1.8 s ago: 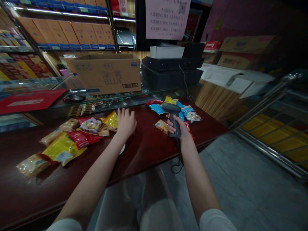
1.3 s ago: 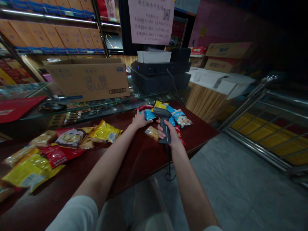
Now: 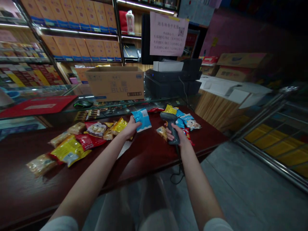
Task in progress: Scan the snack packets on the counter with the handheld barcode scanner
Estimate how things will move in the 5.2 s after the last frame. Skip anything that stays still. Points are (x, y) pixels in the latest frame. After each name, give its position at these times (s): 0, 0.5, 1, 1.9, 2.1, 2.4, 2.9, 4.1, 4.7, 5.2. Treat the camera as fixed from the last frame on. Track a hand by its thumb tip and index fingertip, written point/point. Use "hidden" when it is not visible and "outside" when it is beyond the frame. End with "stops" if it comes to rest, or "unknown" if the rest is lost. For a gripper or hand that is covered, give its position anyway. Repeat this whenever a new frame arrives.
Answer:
handheld barcode scanner: (171, 123) (165, 128) (164, 128) (166, 126) (167, 126) (169, 124) (175, 120) (166, 128) (162, 130) (164, 129)
large yellow snack packet: (120, 126) (120, 126) (120, 126) (120, 126) (126, 134) (120, 142) (113, 142) stops
large blue snack packet: (142, 119) (134, 125) (135, 126) (106, 125) (102, 126) stops
red snack packet: (155, 110) (155, 110) (155, 110) (155, 110) (155, 110) (155, 110) (157, 110) (138, 121) (138, 124) (132, 123)
left hand: (143, 123)/(139, 117) (139, 123)/(135, 120) (138, 126)/(136, 124) (133, 131)/(129, 125) (132, 130)/(125, 128) (130, 127)/(125, 125) (155, 114)/(151, 107) (136, 123)/(130, 113) (137, 125)/(135, 115) (133, 124)/(132, 115)
right hand: (171, 124)/(166, 126) (163, 131)/(162, 132) (163, 132)/(161, 132) (165, 129)/(162, 130) (165, 129)/(164, 131) (169, 126)/(165, 127) (174, 121)/(170, 121) (166, 130)/(164, 133) (161, 136)/(158, 135) (162, 134)/(160, 133)

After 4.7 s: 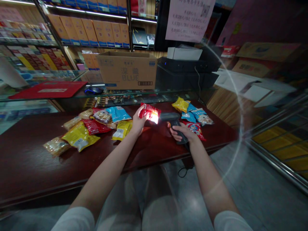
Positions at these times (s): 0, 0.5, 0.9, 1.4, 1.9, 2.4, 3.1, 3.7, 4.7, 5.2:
handheld barcode scanner: (174, 123) (176, 122) (179, 119) (188, 114) (190, 114) (182, 117) (178, 118) (184, 115) (210, 117) (214, 116)
red snack packet: (150, 114) (144, 113) (129, 113) stops
small clear-wrapped pastry: (169, 126) (169, 126) (169, 126) (169, 126) (173, 123) (157, 108) (158, 110) (139, 113) (143, 115) (143, 115)
yellow snack packet: (181, 105) (181, 105) (181, 105) (181, 105) (181, 105) (181, 105) (181, 105) (181, 105) (182, 104) (167, 114)
left hand: (148, 115)/(146, 105) (143, 114)/(143, 104) (144, 118)/(144, 112) (147, 119)/(144, 113) (173, 127)/(167, 120) (158, 115)/(152, 100) (156, 116)/(155, 106) (151, 116)/(149, 111) (180, 106)/(176, 105) (164, 120)/(163, 112)
right hand: (172, 128)/(169, 127) (174, 126)/(171, 125) (178, 121)/(177, 123) (188, 115)/(182, 115) (190, 114)/(185, 113) (181, 119)/(176, 118) (174, 123)/(172, 122) (181, 118)/(177, 116) (208, 117)/(202, 116) (212, 117)/(208, 117)

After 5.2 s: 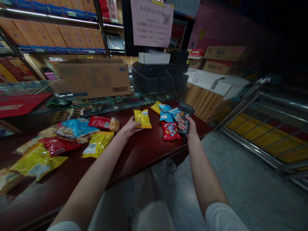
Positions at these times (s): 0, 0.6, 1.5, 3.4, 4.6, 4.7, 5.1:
handheld barcode scanner: (186, 114) (152, 125) (151, 127) (186, 121) (150, 127) stops
yellow snack packet: (142, 119) (125, 119) (122, 119) (109, 130) stops
small blue snack packet: (167, 117) (167, 117) (167, 117) (158, 116) (128, 113) stops
left hand: (142, 125)/(141, 117) (130, 121)/(126, 114) (125, 122)/(119, 117) (159, 117)/(156, 114) (128, 121)/(126, 112) (128, 122)/(127, 113) (128, 124)/(128, 115)
right hand: (184, 116)/(181, 116) (148, 129)/(145, 126) (147, 131)/(146, 128) (184, 122)/(185, 126) (146, 131)/(145, 130) stops

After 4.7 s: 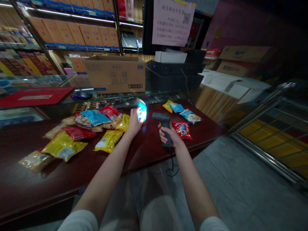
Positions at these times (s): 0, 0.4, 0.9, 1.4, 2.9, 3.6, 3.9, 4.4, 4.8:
handheld barcode scanner: (165, 124) (165, 124) (197, 123) (206, 120) (170, 120) (166, 122) (165, 123) (171, 121) (195, 111)
small blue snack packet: (142, 110) (142, 111) (129, 115) stops
red cartoon snack packet: (182, 130) (182, 130) (182, 130) (185, 130) (150, 111) (147, 111) (148, 112) (149, 116) (152, 119)
left hand: (142, 117)/(142, 109) (142, 120)/(142, 110) (148, 126)/(147, 123) (173, 127)/(167, 121) (144, 106)/(150, 106) (143, 107)/(146, 109) (144, 106)/(148, 108) (145, 112)/(146, 110) (148, 114)/(147, 108)
right hand: (161, 128)/(159, 127) (162, 128)/(159, 124) (193, 125)/(190, 123) (203, 121)/(201, 122) (168, 123)/(163, 121) (163, 126)/(159, 124) (162, 127)/(160, 126) (169, 123)/(165, 121) (192, 111)/(191, 112)

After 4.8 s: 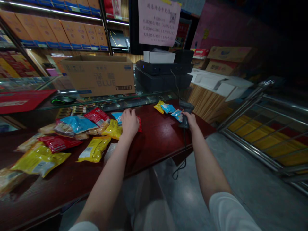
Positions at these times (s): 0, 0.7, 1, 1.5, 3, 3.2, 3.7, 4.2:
handheld barcode scanner: (186, 111) (173, 111) (170, 113) (155, 118) (172, 114) (172, 114) (170, 115) (159, 118)
blue and white snack packet: (177, 116) (154, 125) (144, 114) (133, 115) (122, 119) stops
light blue snack packet: (168, 108) (168, 108) (168, 108) (168, 108) (168, 108) (163, 106) (153, 104) (136, 114)
left hand: (137, 117)/(137, 111) (158, 130)/(153, 123) (138, 110)/(144, 113) (128, 109)/(137, 108) (155, 111)/(151, 105) (160, 110)/(156, 100) (151, 107)/(149, 100) (136, 116)/(135, 107)
right hand: (182, 112)/(182, 113) (172, 111)/(170, 112) (168, 114)/(164, 114) (152, 120)/(148, 119) (172, 113)/(171, 113) (171, 114)/(169, 113) (170, 114)/(168, 113) (157, 121)/(152, 119)

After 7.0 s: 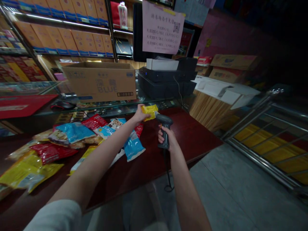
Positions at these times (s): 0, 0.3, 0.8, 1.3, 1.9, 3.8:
handheld barcode scanner: (165, 126) (159, 129) (157, 130) (157, 130) (155, 133) (106, 138)
small yellow snack packet: (150, 112) (135, 117) (134, 120) (132, 126) (129, 126) hidden
left hand: (150, 117)/(144, 106) (135, 123)/(127, 112) (135, 126)/(126, 115) (139, 136)/(139, 126) (136, 138)/(134, 128) (109, 129)/(116, 135)
right hand: (161, 127)/(160, 126) (157, 132)/(152, 130) (153, 133)/(152, 132) (153, 133)/(151, 132) (152, 135)/(150, 135) unknown

